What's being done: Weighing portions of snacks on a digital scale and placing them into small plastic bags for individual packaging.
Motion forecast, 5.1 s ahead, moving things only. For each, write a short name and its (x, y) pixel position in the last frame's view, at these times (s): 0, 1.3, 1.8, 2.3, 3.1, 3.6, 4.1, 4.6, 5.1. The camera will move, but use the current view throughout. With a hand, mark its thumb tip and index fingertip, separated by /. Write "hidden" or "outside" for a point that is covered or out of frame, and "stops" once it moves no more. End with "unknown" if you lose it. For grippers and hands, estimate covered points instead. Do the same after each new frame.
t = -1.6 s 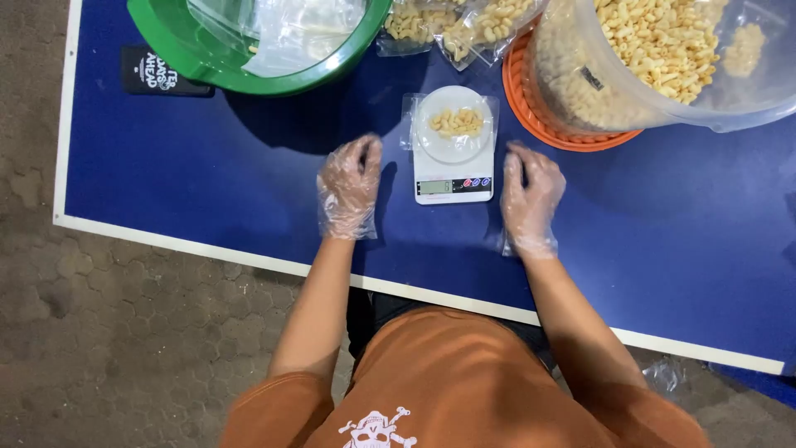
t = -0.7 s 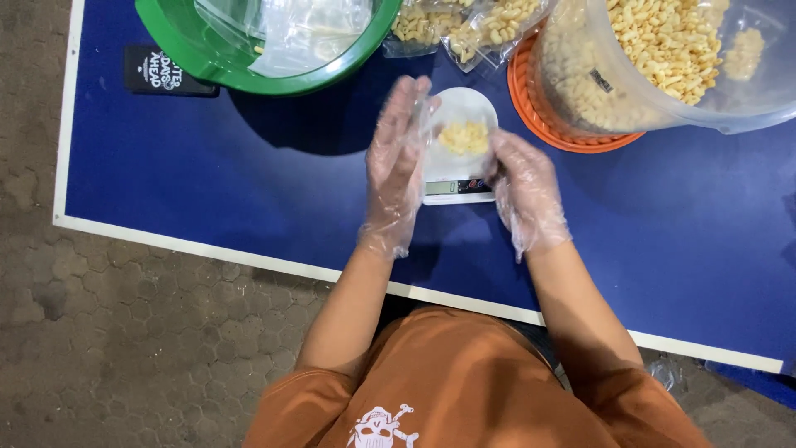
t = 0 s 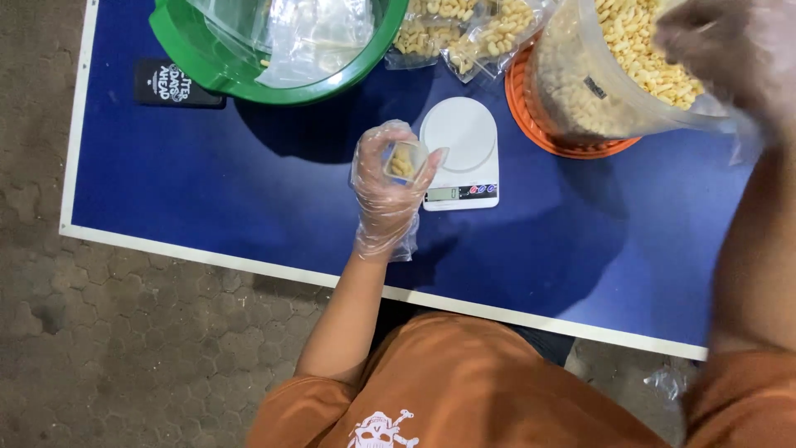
small clear bag of yellow snacks: (402, 163) (479, 167) (462, 167) (363, 162) (354, 162) (358, 163) (411, 140) (446, 138) (457, 125)
left hand: (442, 151)/(403, 137) (518, 175)/(496, 126) (499, 170)/(473, 123) (386, 143)/(351, 125) (376, 147)/(324, 128) (380, 151)/(335, 127) (404, 129)/(372, 95) (426, 112)/(406, 122) (416, 121)/(405, 98)
right hand: (658, 36)/(656, 38) (560, 147)/(506, 120) (498, 152)/(456, 105) (480, 120)/(472, 107) (394, 144)/(389, 142) (389, 129)/(379, 110) (533, 141)/(526, 146) (530, 139)/(519, 147) (500, 149)/(498, 129)

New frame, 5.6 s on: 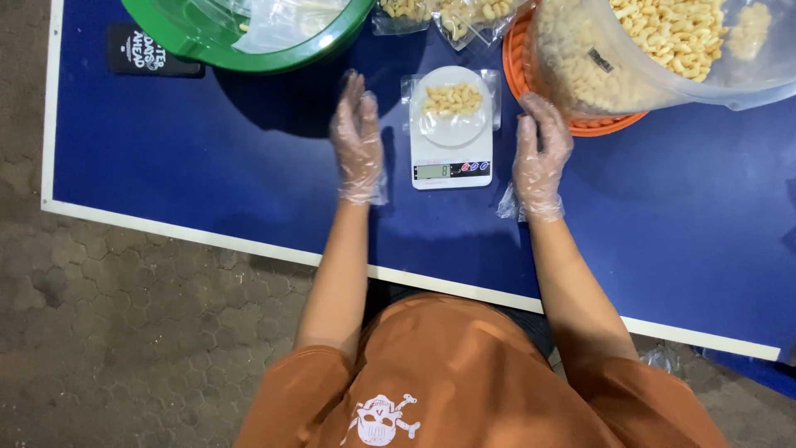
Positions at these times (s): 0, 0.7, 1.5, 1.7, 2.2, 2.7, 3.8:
small clear bag of yellow snacks: (451, 101) (451, 101) (461, 124) (444, 179) (458, 261) (451, 251) outside
left hand: (367, 101)/(358, 79) (350, 127)/(316, 89) (429, 145)/(416, 129) (403, 188)/(407, 176) (456, 232)/(449, 233) (456, 215)/(453, 216) outside
right hand: (527, 116)/(521, 101) (539, 120)/(522, 106) (501, 134)/(501, 137) (471, 195)/(481, 194) (453, 241)/(459, 245) (451, 229)/(456, 230) (521, 159)/(509, 174)

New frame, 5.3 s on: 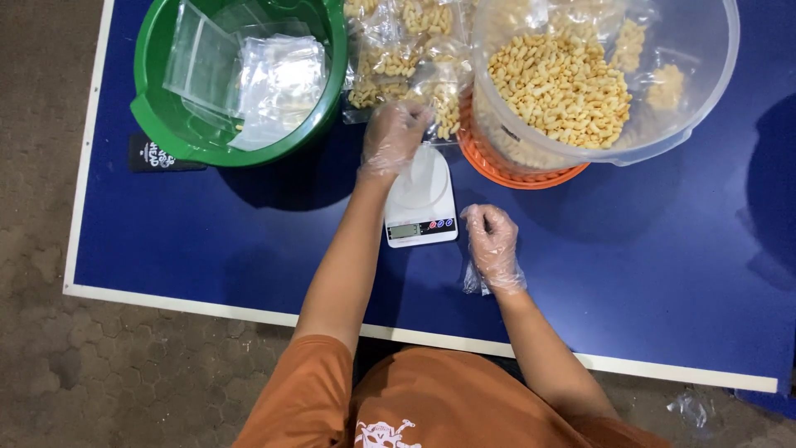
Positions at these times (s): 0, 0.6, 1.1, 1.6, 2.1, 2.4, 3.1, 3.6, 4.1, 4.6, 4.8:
small clear bag of yellow snacks: (435, 109) (403, 2) hidden hidden hidden hidden hidden hidden hidden hidden hidden
small clear zip bag: hidden hidden hidden hidden hidden hidden (280, 82) (225, 82) (453, 227) (433, 259) (457, 248)
left hand: (435, 114)/(431, 115) (393, 37)/(388, 22) (449, 19)/(443, 3) (436, 40)/(427, 22) (316, 145)/(308, 120) (246, 97)/(243, 82) (269, 75)/(270, 79) (168, 22)/(191, 12) (408, 218)/(417, 218) (394, 268)/(419, 267) (311, 272)/(346, 229)
right hand: (472, 204)/(464, 217) (471, 208)/(468, 224) (469, 207)/(468, 226) (468, 208)/(469, 228) (467, 206)/(460, 220) (462, 209)/(462, 227) (456, 208)/(470, 233) (456, 208)/(468, 233) (444, 272)/(474, 201) (480, 288)/(478, 202) (517, 309)/(529, 187)

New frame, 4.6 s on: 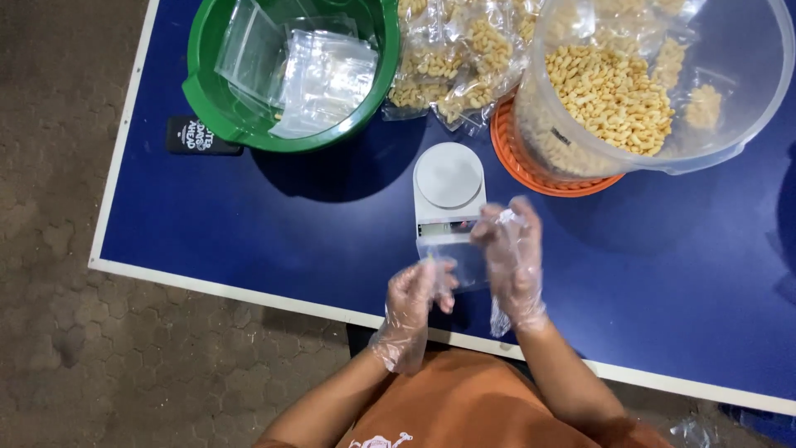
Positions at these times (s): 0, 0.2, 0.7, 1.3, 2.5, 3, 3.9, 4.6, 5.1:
small clear zip bag: (470, 254) (504, 242) (484, 240) (465, 231) (406, 193) (407, 182) (398, 187) (392, 183) (394, 180)
left hand: (429, 261)/(452, 262) (356, 255)/(390, 217) (505, 286)/(455, 182) (495, 232)/(477, 180) (414, 181)/(409, 176) (421, 173)/(408, 161) (424, 185)/(401, 164) (413, 174)/(392, 159) (407, 170)/(393, 157)
right hand: (521, 284)/(519, 201) (564, 305)/(582, 186) (497, 307)/(521, 196) (447, 261)/(471, 215) (649, 143)/(584, 141) (603, 123)/(596, 126) (406, 190)/(399, 181) (431, 151)/(418, 113) (598, 111)/(598, 103)

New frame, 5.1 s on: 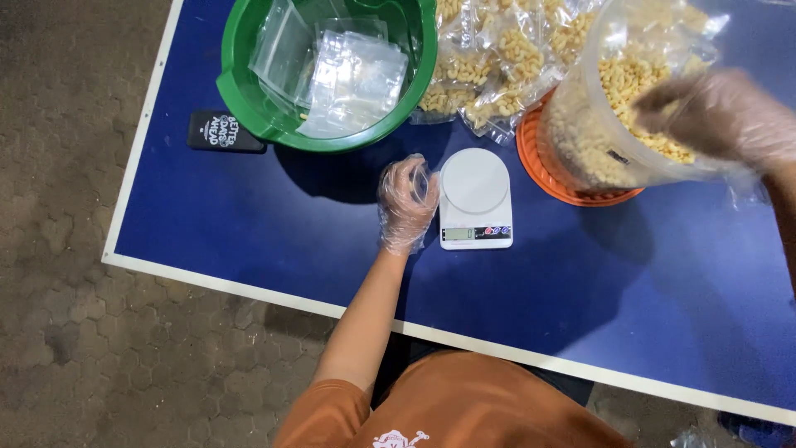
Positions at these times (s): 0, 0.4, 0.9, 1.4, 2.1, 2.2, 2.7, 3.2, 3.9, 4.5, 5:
right hand: (629, 123)/(626, 116) (663, 172)/(640, 195) (656, 91)/(653, 91) (471, 168)/(471, 172) (489, 152)/(478, 125) (586, 82)/(569, 78) (646, 146)/(617, 165) (643, 106)/(643, 122) (449, 173)/(448, 166) (450, 169)/(442, 157) (628, 94)/(647, 47)

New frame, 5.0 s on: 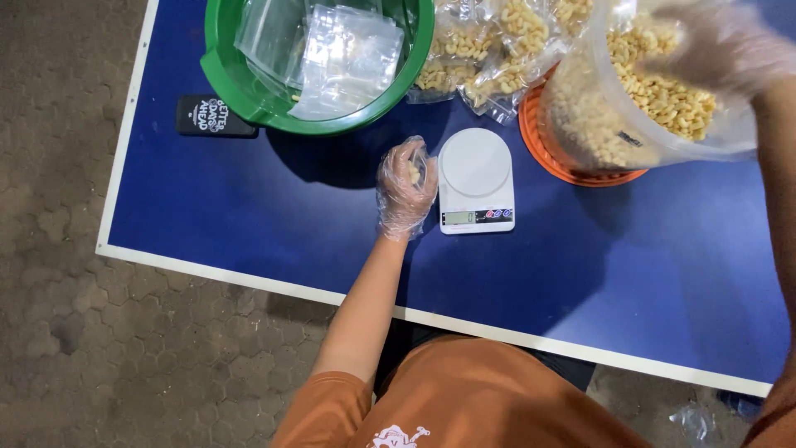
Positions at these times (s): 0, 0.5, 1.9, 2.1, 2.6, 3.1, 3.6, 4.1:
right hand: (636, 67)/(657, 15) (646, 111)/(649, 118) (439, 174)/(441, 130) (497, 145)/(494, 103) (632, 168)/(632, 157) (654, 137)/(632, 148) (667, 46)/(662, 26) (432, 172)/(426, 163)

